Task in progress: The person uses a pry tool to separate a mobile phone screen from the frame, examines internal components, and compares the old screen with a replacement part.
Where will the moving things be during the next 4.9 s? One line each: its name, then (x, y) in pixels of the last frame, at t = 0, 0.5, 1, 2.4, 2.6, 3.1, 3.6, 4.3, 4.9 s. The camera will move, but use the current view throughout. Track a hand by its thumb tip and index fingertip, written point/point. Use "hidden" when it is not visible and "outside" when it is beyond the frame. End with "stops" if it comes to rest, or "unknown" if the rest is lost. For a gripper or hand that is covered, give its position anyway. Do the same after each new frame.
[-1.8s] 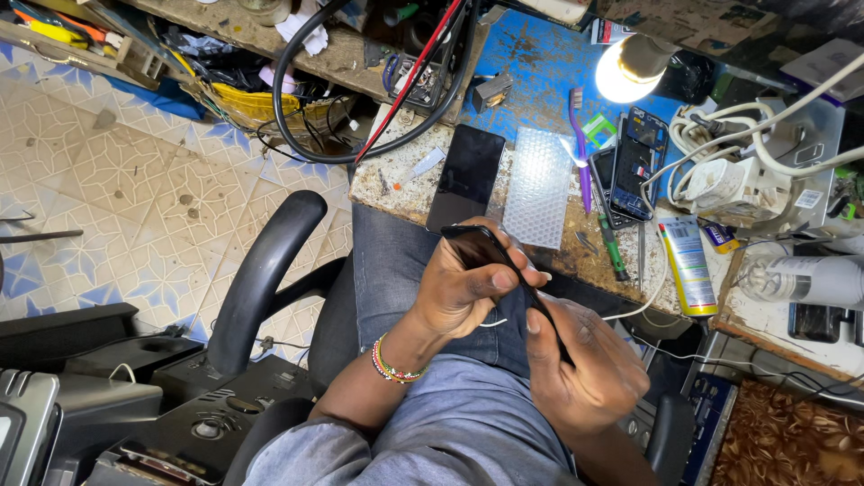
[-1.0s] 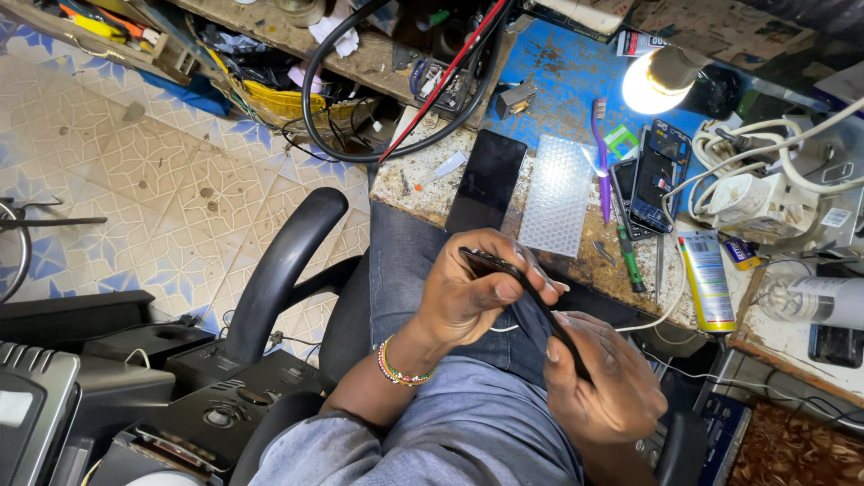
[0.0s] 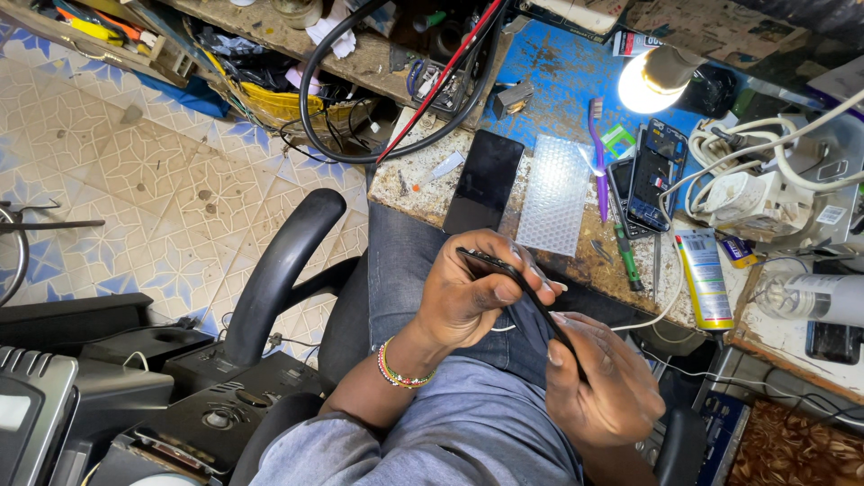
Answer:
black smartphone: (529, 301) (514, 289) (507, 293) (535, 244) (532, 243) (531, 242) (549, 245) (674, 355) (638, 345)
left hand: (513, 290)/(516, 268) (480, 272)/(489, 250) (432, 237)/(438, 221) (509, 241)/(513, 168) (504, 237)/(516, 172) (503, 236)/(520, 169) (489, 239)/(524, 159) (414, 172)/(553, 183) (478, 211)/(474, 234)
right hand: (559, 347)/(562, 324) (539, 335)/(548, 311) (539, 339)/(555, 317) (593, 267)/(579, 252) (570, 286)/(562, 260) (544, 305)/(564, 249) (577, 306)/(582, 268) (738, 319)/(720, 300) (698, 309)/(686, 312)

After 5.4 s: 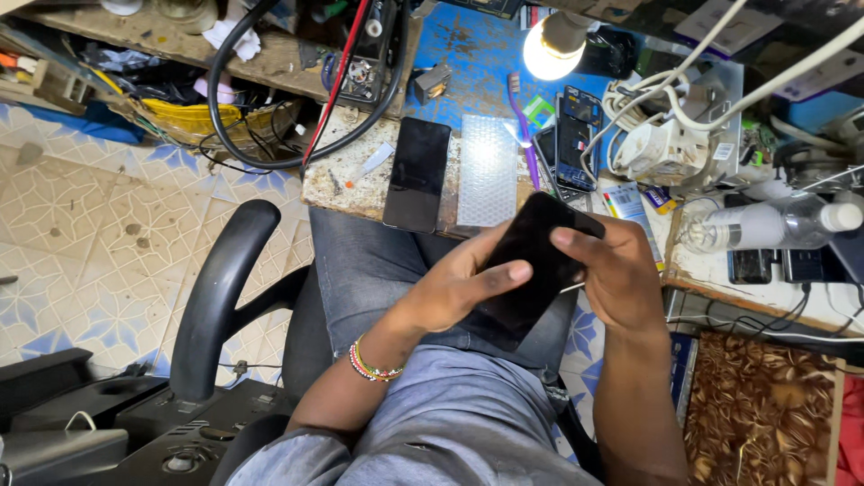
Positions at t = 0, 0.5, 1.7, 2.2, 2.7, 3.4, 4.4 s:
black smartphone: (529, 267) (515, 260) (459, 246) (482, 259) (453, 233) (416, 218) (463, 243)
left hand: (525, 271)/(543, 212) (488, 244)/(518, 213) (472, 240)/(486, 214) (506, 267)/(507, 224) (482, 233)/(484, 206) (432, 209)/(436, 179) (480, 243)/(473, 198)
right hand: (560, 239)/(568, 256) (575, 215)/(555, 215) (515, 308)/(522, 349) (537, 225)/(532, 172) (507, 271)/(529, 222) (511, 297)/(518, 254) (496, 276)/(491, 181)

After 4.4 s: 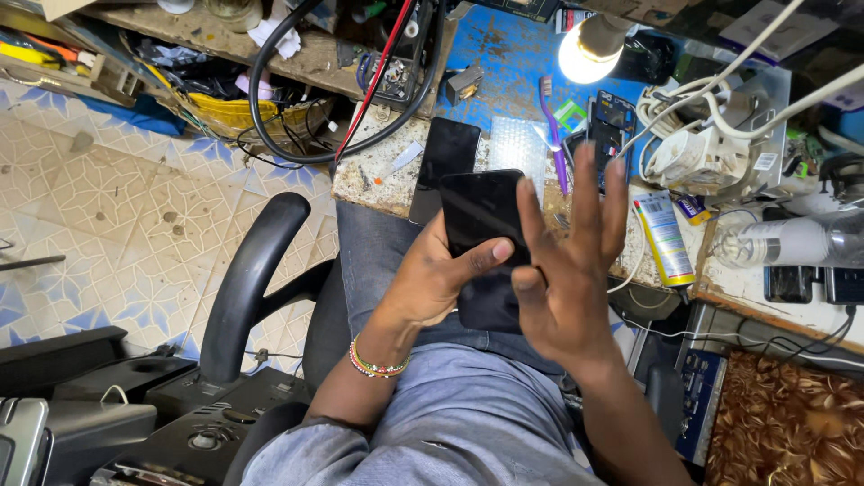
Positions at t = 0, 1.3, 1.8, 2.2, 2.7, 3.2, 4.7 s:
black smartphone: (489, 247) (469, 262) (470, 266) (471, 269) (474, 272) (488, 266) (527, 278)
left hand: (506, 248)/(501, 203) (476, 267)/(471, 222) (481, 267)/(478, 228) (486, 274)/(489, 240) (496, 277)/(505, 254) (483, 247)/(506, 230) (544, 303)/(557, 266)
right hand: (522, 282)/(521, 187) (513, 324)/(511, 300) (515, 325)/(511, 306) (519, 328)/(516, 308) (523, 328)/(519, 309) (532, 320)/(528, 311) (609, 277)/(577, 257)

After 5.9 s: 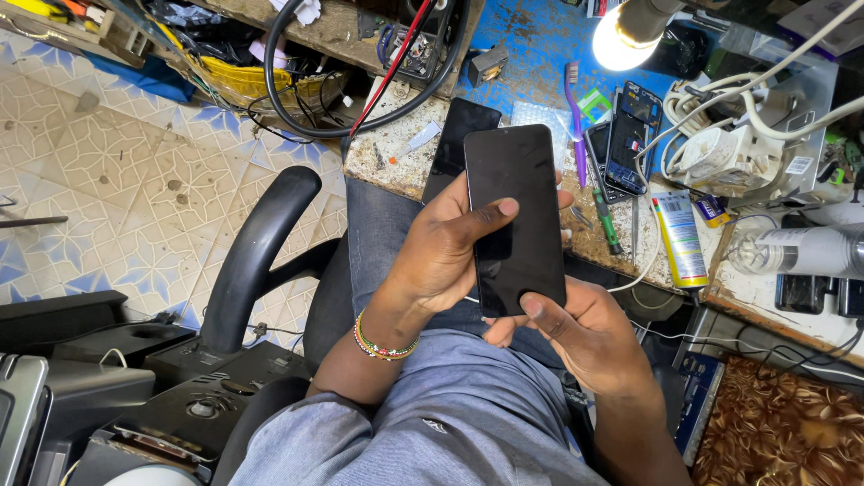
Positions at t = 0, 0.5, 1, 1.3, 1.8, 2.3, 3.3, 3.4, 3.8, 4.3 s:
black smartphone: (516, 220) (520, 221) (525, 223) (526, 224) (536, 270) (547, 299) (538, 312) (538, 312) (534, 307) (509, 225)
left hand: (516, 205)/(535, 165) (522, 211)/(545, 168) (528, 213)/(551, 165) (530, 214)/(552, 164) (555, 265)/(588, 220) (576, 313)/(608, 288) (541, 286)/(594, 247) (541, 286)/(595, 247) (540, 274)/(591, 233) (510, 185)/(563, 185)
right hand: (529, 302)/(497, 294) (514, 318)/(490, 312) (505, 320)/(486, 314) (505, 320)/(487, 319) (504, 330)/(497, 320) (511, 330)/(505, 327) (499, 378)/(482, 374) (499, 378)/(481, 375) (493, 377)/(471, 372) (483, 298)/(468, 300)

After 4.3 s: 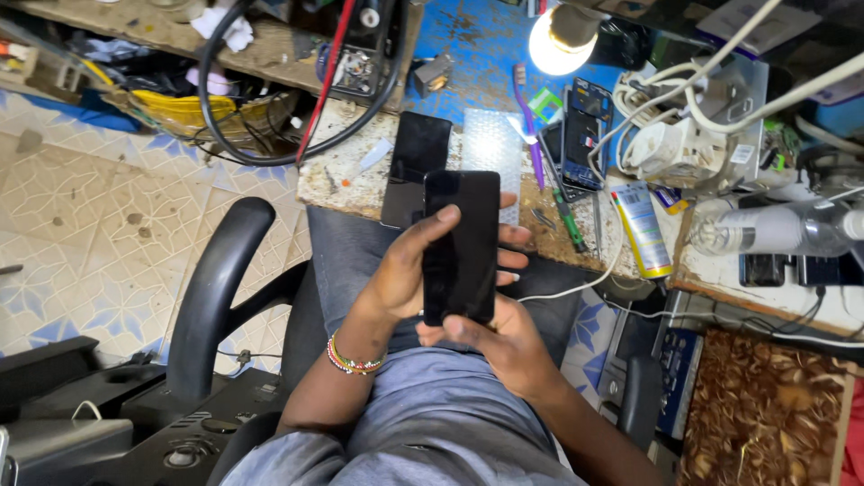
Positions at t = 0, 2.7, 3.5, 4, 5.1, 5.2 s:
black smartphone: (460, 248) (455, 206) (497, 266) (498, 265) (520, 278) (517, 279)
left hand: (453, 212)/(510, 202) (462, 196)/(510, 185) (490, 282)/(512, 305) (492, 283)/(508, 297) (518, 293)/(532, 291) (517, 298)/(533, 293)

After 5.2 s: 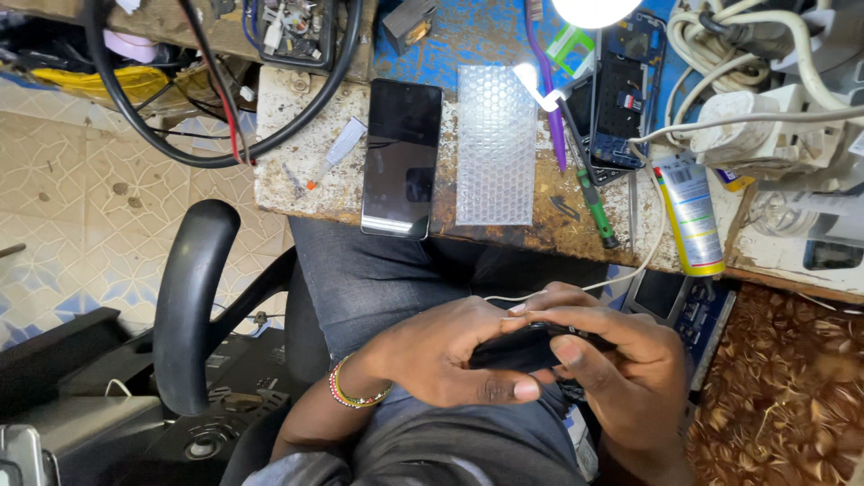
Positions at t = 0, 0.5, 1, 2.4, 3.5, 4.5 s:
black smartphone: (533, 348) (525, 344) (540, 374) (529, 369) (542, 377) (540, 376)
left hand: (534, 389)/(554, 356) (536, 375)/(530, 364) (525, 400)/(540, 389) (534, 387)/(554, 419) (532, 409)/(509, 414) (534, 409)/(562, 406)
right hand: (560, 339)/(532, 317) (549, 351)/(522, 321) (542, 386)/(518, 346) (564, 353)/(515, 333) (555, 395)/(518, 351) (559, 388)/(516, 354)

